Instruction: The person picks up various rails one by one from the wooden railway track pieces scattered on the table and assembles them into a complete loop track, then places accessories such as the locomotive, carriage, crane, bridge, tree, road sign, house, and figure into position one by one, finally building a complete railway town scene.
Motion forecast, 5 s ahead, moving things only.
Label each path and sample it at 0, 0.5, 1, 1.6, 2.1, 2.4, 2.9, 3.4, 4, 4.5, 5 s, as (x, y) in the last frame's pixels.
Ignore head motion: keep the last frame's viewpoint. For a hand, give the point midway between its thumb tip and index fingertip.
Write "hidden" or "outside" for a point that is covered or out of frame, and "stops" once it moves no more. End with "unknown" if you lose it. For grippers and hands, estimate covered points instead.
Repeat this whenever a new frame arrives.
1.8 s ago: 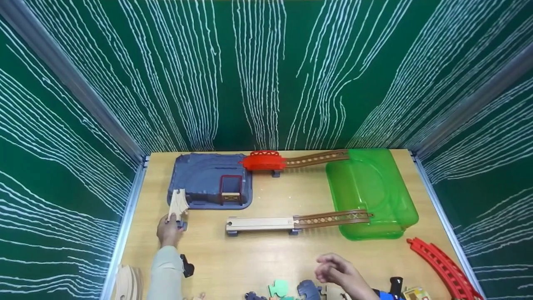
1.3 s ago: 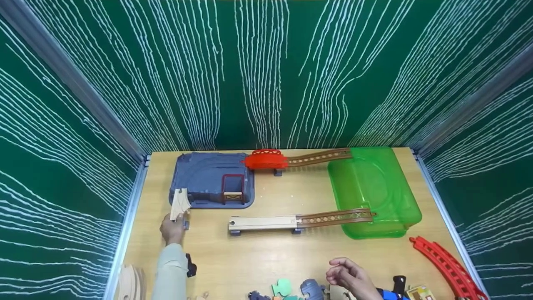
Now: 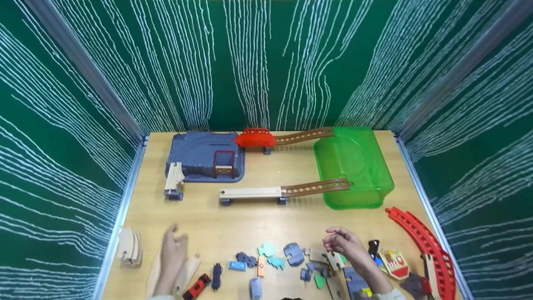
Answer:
curved wooden track piece: (155, 273) (155, 273) (155, 273) (156, 271) (158, 252) (178, 238) (237, 231) (251, 226) (245, 225) (232, 224) (208, 203)
left hand: (191, 227) (226, 283) (177, 280) (166, 276) (169, 254) (189, 232) (251, 225) (263, 222) (256, 222) (233, 221) (220, 201)
right hand: (339, 232) (373, 254) (368, 260) (363, 261) (351, 251) (337, 236) (290, 238) (288, 231) (275, 227) (264, 230) (249, 206)

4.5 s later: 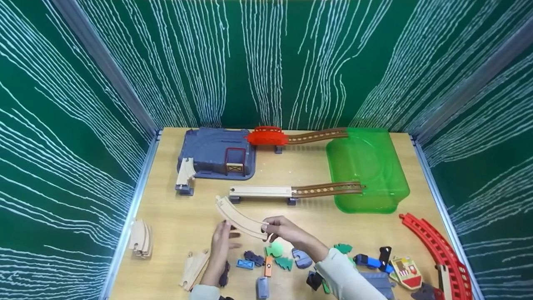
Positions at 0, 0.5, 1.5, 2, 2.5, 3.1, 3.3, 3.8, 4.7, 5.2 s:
curved wooden track piece: (241, 222) (218, 199) (210, 183) (216, 181) (214, 181) (204, 184) (207, 184) stops
left hand: (242, 219) (230, 198) (222, 183) (224, 184) unknown
right hand: (272, 229) (258, 205) (254, 187) (240, 176) (238, 182) (249, 185) (250, 187) (249, 192) (248, 195) (250, 197)

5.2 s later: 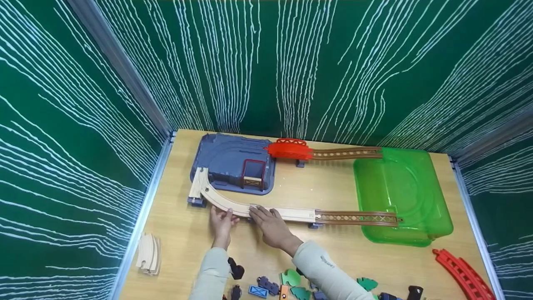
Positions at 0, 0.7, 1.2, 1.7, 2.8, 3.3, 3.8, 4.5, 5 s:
left hand: (233, 205) (233, 207) (224, 196) (222, 189) (214, 219) (221, 259) (225, 289) (221, 280) outside

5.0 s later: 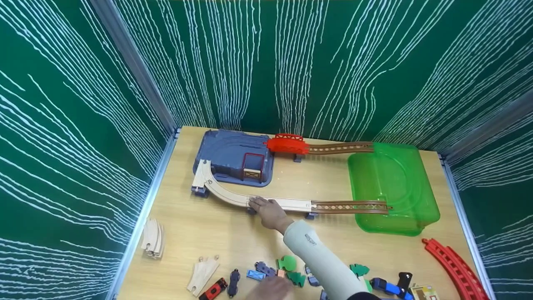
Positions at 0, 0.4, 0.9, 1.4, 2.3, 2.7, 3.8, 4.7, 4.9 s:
gray-blue track support block: hidden hidden hidden (270, 282) (222, 221) (223, 215) (225, 208) (228, 212) (228, 211)
left hand: (300, 292) outside outside (283, 272) (233, 216) (231, 211) (237, 203) stops
right hand: (267, 208) (267, 208) (267, 208) (267, 208) (267, 209) (267, 209) (267, 210) (260, 205) (255, 204)

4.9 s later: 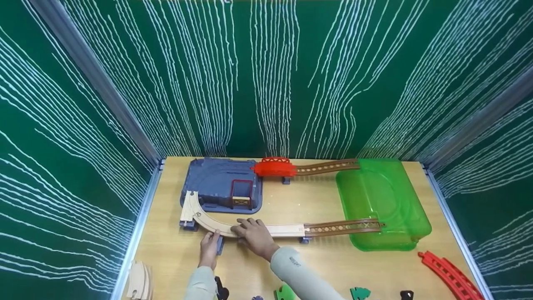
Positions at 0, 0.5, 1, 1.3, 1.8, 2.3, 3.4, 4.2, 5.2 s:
left hand: (229, 231) (229, 237) (228, 237) (226, 237) (224, 236) (222, 234) (230, 231) (226, 229) (211, 211)

